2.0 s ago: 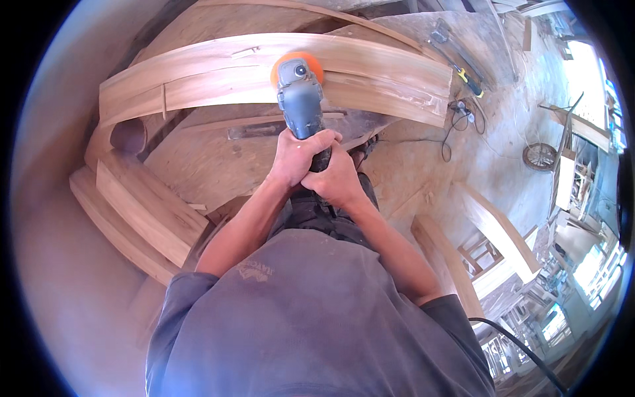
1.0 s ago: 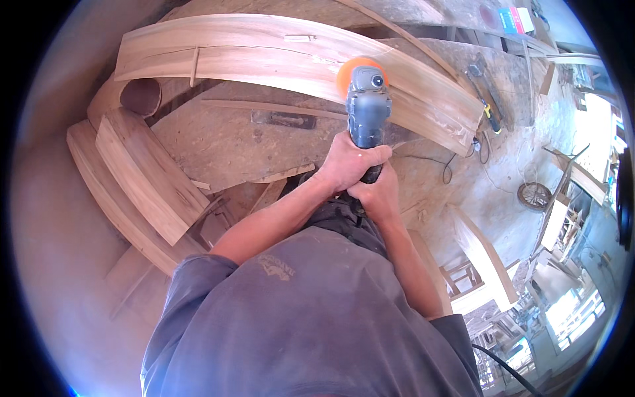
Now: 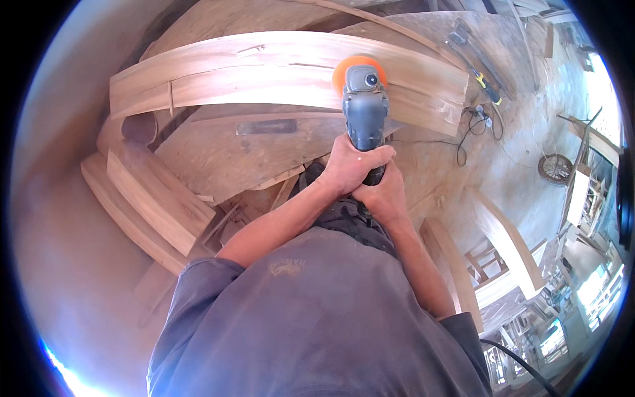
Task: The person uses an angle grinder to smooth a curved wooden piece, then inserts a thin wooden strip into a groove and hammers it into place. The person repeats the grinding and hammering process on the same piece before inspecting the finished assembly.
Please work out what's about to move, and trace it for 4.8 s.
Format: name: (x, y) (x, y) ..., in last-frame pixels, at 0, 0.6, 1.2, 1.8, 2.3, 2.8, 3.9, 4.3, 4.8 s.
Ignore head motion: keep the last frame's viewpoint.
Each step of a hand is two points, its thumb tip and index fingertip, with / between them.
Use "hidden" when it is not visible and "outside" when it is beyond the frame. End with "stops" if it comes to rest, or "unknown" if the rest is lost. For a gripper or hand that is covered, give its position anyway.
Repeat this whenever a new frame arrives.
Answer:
angle grinder with orange disc: (364, 111) (407, 122) (451, 135) (483, 153) (430, 132) (293, 107) (507, 153) (542, 156) (536, 90)
left hand: (387, 151)/(386, 153) (412, 161)/(410, 162) (442, 172)/(434, 171) (465, 183)/(456, 175) (427, 164)/(418, 159) (336, 138)/(336, 141) (494, 180)/(485, 177) (511, 139)/(515, 156) (459, 145)/(450, 131)
right hand: (348, 180)/(365, 157) (374, 185)/(388, 162) (405, 190)/(415, 169) (430, 195)/(435, 178) (388, 185)/(398, 166) (306, 174)/(316, 151) (459, 197)/(463, 180) (502, 195)/(491, 175) (512, 114)/(522, 95)

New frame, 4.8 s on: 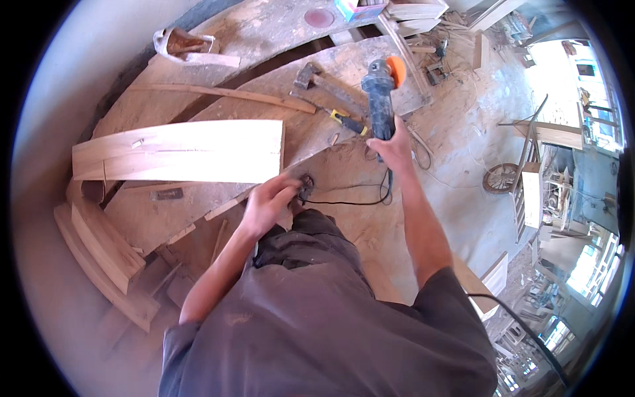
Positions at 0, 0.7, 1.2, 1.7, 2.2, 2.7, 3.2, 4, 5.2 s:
angle grinder with orange disc: (381, 101) (374, 66) (371, 81) stops
wooden-handled hatchet hammer: (330, 88) (330, 88) (326, 88) (319, 157) (177, 176) (167, 175) (164, 173) (160, 170) (172, 173)
left hand: (290, 192)/(291, 179) (225, 242)/(223, 236) (209, 236)/(203, 226) (172, 188)/(168, 169) (168, 180)/(164, 161) (168, 184)/(162, 162) (166, 184)/(159, 164) (168, 186)/(158, 175) (167, 182)/(159, 158)
right hand: (375, 139)/(388, 114) (389, 104)/(383, 83) (359, 108)/(356, 95) (321, 180)/(332, 170) (197, 203)/(210, 192) (184, 201)/(195, 192) (181, 199)/(192, 190) (178, 199)/(187, 191) (191, 198)/(204, 191)

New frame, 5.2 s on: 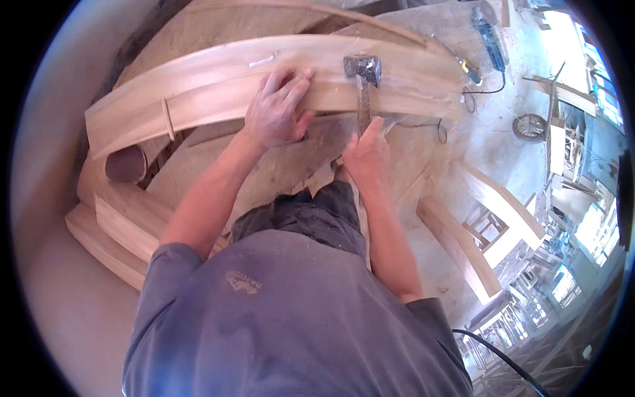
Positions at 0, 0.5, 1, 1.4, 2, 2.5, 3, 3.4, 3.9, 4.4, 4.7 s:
wooden-handled hatchet hammer: (363, 95) (360, 88) (395, 102) (397, 102) (425, 104) (416, 98) (436, 106) (448, 98) (455, 107) (462, 110) (450, 108)
right hand: (355, 132)/(373, 123) (351, 131)/(370, 121) (369, 133)/(387, 128) (380, 132)/(399, 127) (393, 132)/(410, 130) (402, 132)/(417, 130) (414, 130)/(428, 128) (433, 126)/(445, 124) (441, 133)/(451, 131) (442, 132)/(453, 132) (431, 135)/(446, 132)

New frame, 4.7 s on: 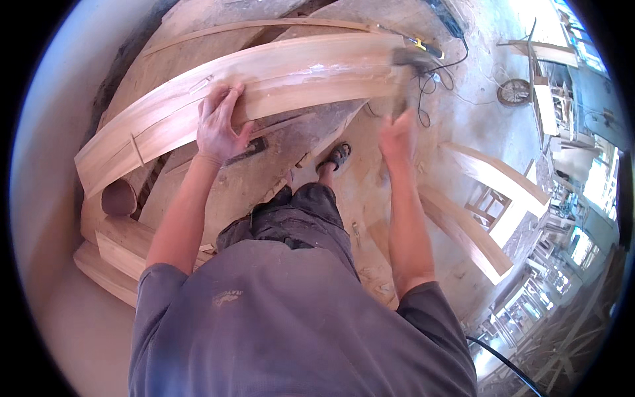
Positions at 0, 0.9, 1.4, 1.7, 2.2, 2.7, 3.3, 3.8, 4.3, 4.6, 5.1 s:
angle grinder with orange disc: (446, 18) (446, 18) (446, 18) (446, 18) (446, 18) (446, 18) (446, 18) (446, 18) (446, 18) (435, 6) (443, 13)
wooden-handled hatchet hammer: (404, 83) (326, 80) (294, 87) (293, 92) (298, 84) (264, 91) (259, 90) (402, 50) (416, 30) stops
left hand: (247, 123)/(242, 85) (250, 125)/(245, 84) (242, 127)/(243, 84) (243, 126)/(240, 86) (246, 129)/(239, 91) (244, 127)/(235, 103) (246, 130)/(231, 124) (248, 177)/(248, 171) (327, 179)/(323, 170) (337, 182)/(332, 175) (376, 142)/(368, 133)
right hand: (388, 116)/(406, 110) (316, 122)/(334, 112) (306, 128)/(322, 117) (302, 127)/(320, 118) (296, 127)/(317, 113) (281, 131)/(298, 117) (277, 130)/(292, 118) (395, 82)/(398, 82) (415, 48)/(417, 51) (435, 27)/(440, 17) (447, 36)/(443, 31)

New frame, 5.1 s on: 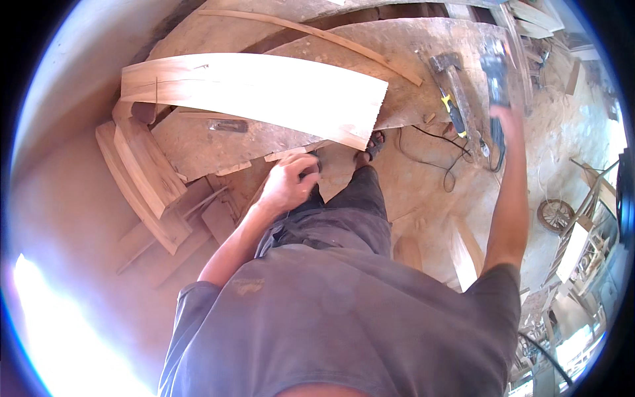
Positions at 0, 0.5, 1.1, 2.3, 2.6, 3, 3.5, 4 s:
angle grinder with orange disc: (496, 81) (374, 201) (241, 176) (221, 133) (238, 136) (266, 142) (330, 153) (315, 152)
left hand: (316, 178)/(316, 165) (389, 233)/(398, 217) (268, 150)/(297, 172) (262, 141)/(269, 140) (279, 152)/(281, 154) (304, 164)/(304, 169) (356, 183)/(352, 183) (342, 182)/(342, 182)
right hand: (492, 111)/(493, 104) (374, 243)/(369, 214) (265, 218)/(269, 200) (243, 173)/(254, 150) (260, 182)/(273, 158) (279, 191)/(293, 168) (318, 202)/(336, 182) (309, 201)/(326, 180)

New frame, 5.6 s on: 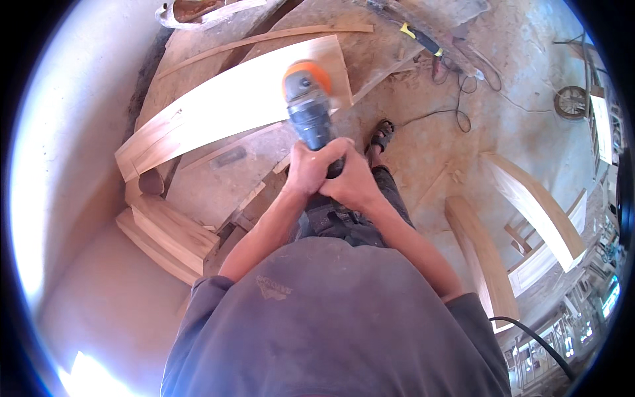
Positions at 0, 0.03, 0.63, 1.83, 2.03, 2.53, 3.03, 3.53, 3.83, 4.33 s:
angle grinder with orange disc: (311, 117) (317, 116) (378, 100) (258, 122) (215, 139) (313, 113) (300, 111) (398, 79) (403, 87) (389, 120)
left hand: (346, 144)/(349, 143) (348, 143)/(351, 142) (400, 138)/(390, 140) (276, 148)/(281, 154) (234, 151)/(240, 154) (337, 144)/(338, 146) (332, 132)/(336, 134) (420, 113)/(404, 115) (417, 97)/(409, 114) (403, 125)/(394, 140)
right hand: (319, 181)/(329, 153) (320, 180)/(331, 153) (361, 165)/(373, 146) (260, 187)/(269, 164) (237, 187)/(242, 159) (314, 180)/(326, 155) (314, 171)/(324, 142) (385, 144)/(386, 122) (413, 139)/(388, 132) (409, 162)/(379, 163)

